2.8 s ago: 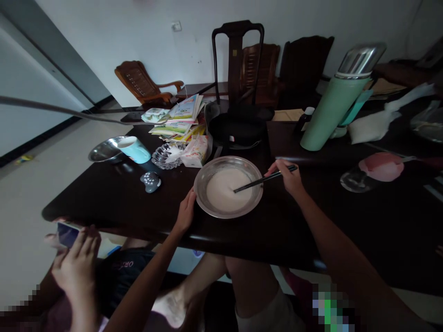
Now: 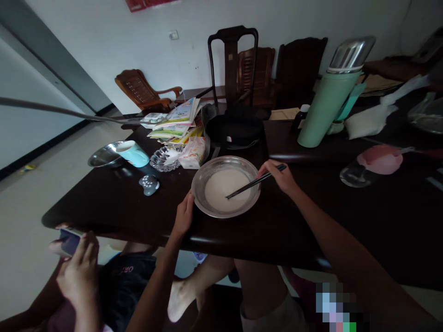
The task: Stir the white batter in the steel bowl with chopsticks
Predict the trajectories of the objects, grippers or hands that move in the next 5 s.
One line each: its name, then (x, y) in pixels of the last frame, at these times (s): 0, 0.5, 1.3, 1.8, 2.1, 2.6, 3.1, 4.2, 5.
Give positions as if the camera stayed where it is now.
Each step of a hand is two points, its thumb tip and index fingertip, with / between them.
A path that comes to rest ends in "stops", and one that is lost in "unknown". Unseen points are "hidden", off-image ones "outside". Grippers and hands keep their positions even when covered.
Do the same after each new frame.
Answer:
pair of black chopsticks: (255, 182) (251, 182) (261, 180) (258, 182) (262, 174) (267, 177) (265, 177) (249, 180) (255, 179)
right hand: (265, 162)/(259, 172) (260, 166)/(254, 175) (268, 160)/(262, 171) (265, 163)/(260, 173) (270, 159)/(264, 168) (275, 155)/(268, 167) (273, 155)/(266, 168) (259, 167)/(254, 175) (264, 162)/(260, 172)

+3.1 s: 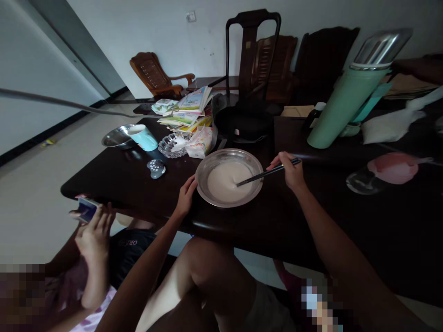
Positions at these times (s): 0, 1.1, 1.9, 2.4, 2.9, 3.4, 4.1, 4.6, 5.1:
pair of black chopsticks: (268, 172) (251, 174) (257, 174) (253, 172) (258, 168) (263, 171) (258, 170) (263, 174) (252, 174)
right hand: (278, 152)/(270, 164) (263, 162)/(257, 170) (269, 157)/(263, 167) (264, 160)/(259, 166) (268, 158)/(262, 166) (273, 155)/(266, 164) (267, 158)/(261, 166) (272, 156)/(265, 166) (263, 161)/(258, 168)

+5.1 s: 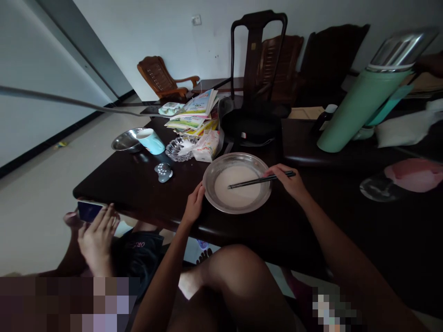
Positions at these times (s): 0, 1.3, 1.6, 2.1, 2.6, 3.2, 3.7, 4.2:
pair of black chopsticks: (262, 180) (267, 172) (254, 180) (266, 175) (273, 172) (276, 179) (273, 180) (262, 182)
right hand: (273, 166)/(267, 173) (278, 161)/(271, 168) (267, 169)/(261, 177) (275, 165)/(268, 172) (284, 159)/(276, 167) (287, 158)/(278, 169) (286, 159)/(277, 171) (275, 166)/(269, 176)

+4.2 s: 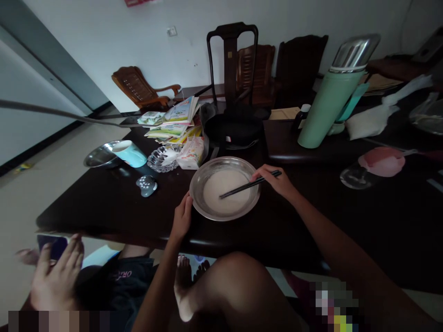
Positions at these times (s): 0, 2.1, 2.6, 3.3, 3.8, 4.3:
pair of black chopsticks: (250, 184) (253, 179) (256, 178) (248, 188) (252, 184) (269, 182)
right hand: (261, 167)/(256, 177) (263, 167)/(256, 176) (266, 168)/(260, 176) (260, 182)/(258, 185) (261, 180)/(257, 184) (275, 171)/(273, 186)

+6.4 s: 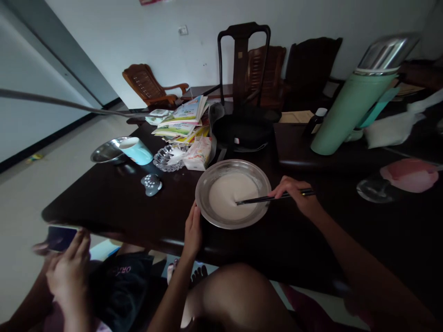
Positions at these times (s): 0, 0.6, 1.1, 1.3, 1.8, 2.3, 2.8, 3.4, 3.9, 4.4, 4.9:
pair of black chopsticks: (275, 197) (263, 197) (276, 195) (261, 203) (265, 194) (283, 192) (276, 201) (265, 193) (277, 192) (277, 198) (262, 203)
right hand: (280, 186)/(272, 199) (268, 197)/(264, 201) (277, 187)/(272, 198) (269, 194)/(265, 203) (270, 192)/(265, 198) (282, 181)/(276, 196) (278, 186)/(274, 201) (269, 194)/(265, 198) (276, 185)/(272, 196) (277, 187)/(273, 201) (268, 196)/(265, 203)

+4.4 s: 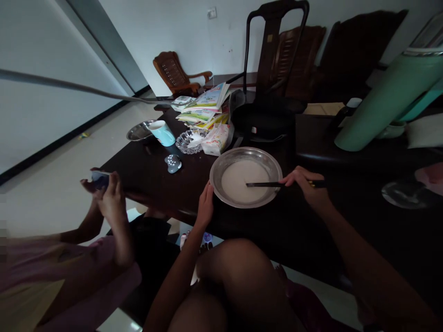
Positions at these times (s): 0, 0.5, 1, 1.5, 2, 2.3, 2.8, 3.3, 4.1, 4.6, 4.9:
pair of black chopsticks: (285, 184) (270, 187) (273, 182) (284, 182) (279, 188) (291, 178) (294, 178) (296, 180) (286, 177) (293, 179) (277, 178)
right hand: (287, 173)/(281, 187) (277, 181)/(273, 188) (277, 181)/(272, 185) (284, 176)/(278, 186) (286, 176)/(279, 190) (292, 168)/(284, 180) (297, 165)/(288, 180) (302, 165)/(294, 183) (288, 171)/(283, 181) (296, 166)/(288, 180) (280, 177)/(275, 181)

